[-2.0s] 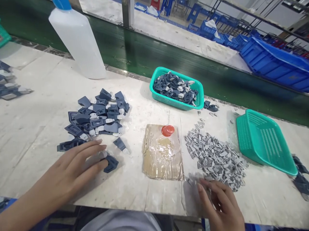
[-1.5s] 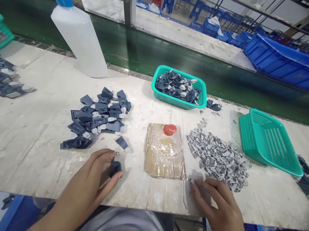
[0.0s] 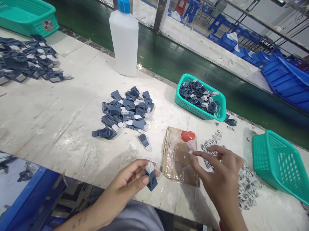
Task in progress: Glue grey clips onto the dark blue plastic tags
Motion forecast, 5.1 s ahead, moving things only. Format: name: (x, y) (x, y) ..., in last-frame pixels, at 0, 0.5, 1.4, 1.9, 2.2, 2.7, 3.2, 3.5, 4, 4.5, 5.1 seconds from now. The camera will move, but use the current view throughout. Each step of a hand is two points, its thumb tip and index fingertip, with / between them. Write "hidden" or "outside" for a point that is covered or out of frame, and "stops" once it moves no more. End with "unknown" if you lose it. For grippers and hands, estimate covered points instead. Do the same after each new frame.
dark blue plastic tag: (151, 178) (158, 177) (157, 181) hidden hidden hidden hidden hidden hidden hidden hidden
small grey clip: (190, 152) (188, 170) (162, 187) hidden hidden hidden hidden hidden hidden hidden hidden
dark blue plastic tag: (144, 141) (144, 141) (144, 141) (144, 141) (144, 141) (144, 141) (146, 148) (153, 166) (153, 166) (152, 167) (148, 166)
small grey clip: hidden hidden hidden hidden hidden hidden hidden (206, 183) (206, 182) (211, 175) (186, 153)
left hand: (150, 174)/(152, 166) (158, 176)/(160, 171) (156, 178)/(160, 172) unknown
right hand: (197, 156)/(199, 154) (189, 172)/(192, 169) (168, 195)/(166, 184) unknown

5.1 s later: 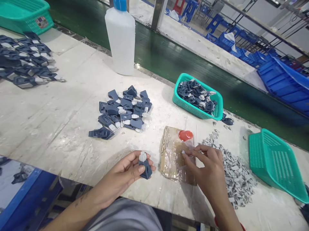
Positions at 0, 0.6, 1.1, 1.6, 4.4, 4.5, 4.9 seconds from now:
dark blue plastic tag: (145, 166) (151, 170) (152, 171) (151, 171) hidden hidden hidden
small grey clip: (183, 152) (195, 152) (187, 159) (156, 173) hidden hidden hidden
dark blue plastic tag: (95, 133) (95, 133) (95, 133) (95, 133) hidden (135, 179) (144, 181)
small grey clip: hidden hidden hidden hidden (203, 186) (201, 186) (206, 173)
left hand: (145, 165)/(148, 156) (149, 167)/(154, 161) (152, 169)/(156, 168) (151, 171)/(155, 168) unknown
right hand: (186, 155)/(187, 154) (196, 156)/(198, 153) (188, 164)/(191, 160) (161, 178)/(162, 172) (203, 193)/(208, 191) (203, 193)/(207, 190) (207, 177)/(212, 174)

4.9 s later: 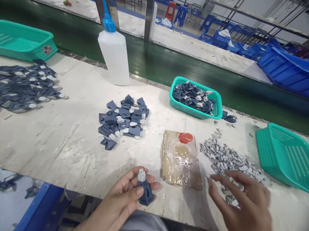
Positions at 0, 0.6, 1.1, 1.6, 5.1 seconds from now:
dark blue plastic tag: (144, 189) (142, 181) (138, 181) (156, 181) hidden
small grey clip: (209, 176) (184, 156) (191, 156) (188, 167) hidden
dark blue plastic tag: (109, 144) (109, 144) (109, 144) (109, 144) (108, 156)
left hand: (146, 184)/(145, 169) (140, 173)/(145, 165) (137, 174)/(144, 164) (154, 179)/(157, 173) (103, 167)/(103, 147)
right hand: (211, 181)/(215, 178) (187, 158)/(188, 157) (195, 160)/(196, 158) (190, 173)/(192, 169) (213, 204)/(218, 200)

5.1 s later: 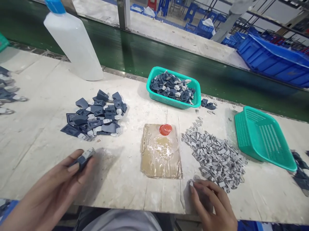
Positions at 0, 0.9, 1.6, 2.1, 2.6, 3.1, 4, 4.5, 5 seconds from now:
dark blue plastic tag: (83, 160) (77, 187) (110, 181) (120, 178) (115, 177) (118, 176) (111, 194) (22, 142) outside
small grey clip: (191, 184) (162, 149) (166, 149) (154, 166) (129, 177) (130, 176) (122, 198) hidden hidden
left hand: (74, 173)/(75, 151) (85, 187)/(101, 161) (119, 177)/(126, 170) (125, 175)/(132, 171) (124, 176)/(130, 170) (125, 175)/(132, 168) (117, 192)/(127, 180) unknown
right hand: (193, 190)/(197, 186) (165, 150)/(166, 149) (169, 151)/(171, 149) (157, 168)/(157, 165) (135, 181)/(133, 176) (135, 179)/(132, 179) unknown

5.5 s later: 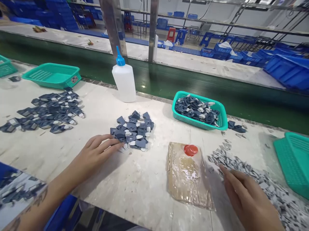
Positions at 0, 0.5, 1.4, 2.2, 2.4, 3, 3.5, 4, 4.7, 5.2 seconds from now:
dark blue plastic tag: (121, 142) (127, 180) (149, 192) (151, 188) (150, 187) (151, 187) (158, 188) (159, 189) (160, 198) (165, 215)
small grey clip: hidden (218, 200) (219, 199) (193, 167) (189, 165) (192, 165) (189, 169) (166, 193) (163, 204) hidden
left hand: (111, 149)/(121, 147) (133, 173)/(134, 171) (147, 180)/(152, 172) (149, 181)/(152, 171) (147, 182)/(151, 170) (148, 185)/(152, 173) (156, 185)/(160, 180) (159, 186)/(162, 183) (154, 193)/(159, 184) (161, 184)/(158, 190)
right hand: (229, 187)/(220, 171) (225, 209)/(225, 204) (226, 207)/(227, 202) (198, 170)/(198, 169) (193, 166)/(193, 165) (196, 169)/(197, 167) (196, 174)/(197, 171) (170, 196)/(170, 191) (169, 207)/(169, 203) (167, 193)/(161, 188)

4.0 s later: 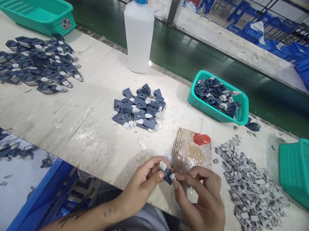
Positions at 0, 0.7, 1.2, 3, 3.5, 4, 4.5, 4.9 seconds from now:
dark blue plastic tag: (166, 173) (167, 182) (171, 198) hidden hidden hidden hidden hidden
small grey clip: (172, 176) (170, 188) hidden hidden hidden hidden hidden hidden
dark blue plastic tag: (121, 119) (121, 119) (121, 119) (120, 119) (130, 135) (146, 161) (158, 166) (158, 158)
small grey clip: hidden hidden hidden hidden (232, 186) (228, 184) (225, 183) (206, 158)
left hand: (166, 169)/(170, 167) (162, 177)/(169, 168) (170, 168)/(166, 174) (116, 129)/(120, 124) unknown
right hand: (176, 180)/(178, 176) (177, 192)/(175, 186) (175, 178)/(166, 171) (223, 195)/(219, 185) (234, 198)/(234, 189) (233, 191)/(232, 187) (229, 191)/(231, 188) (209, 164)/(212, 161)

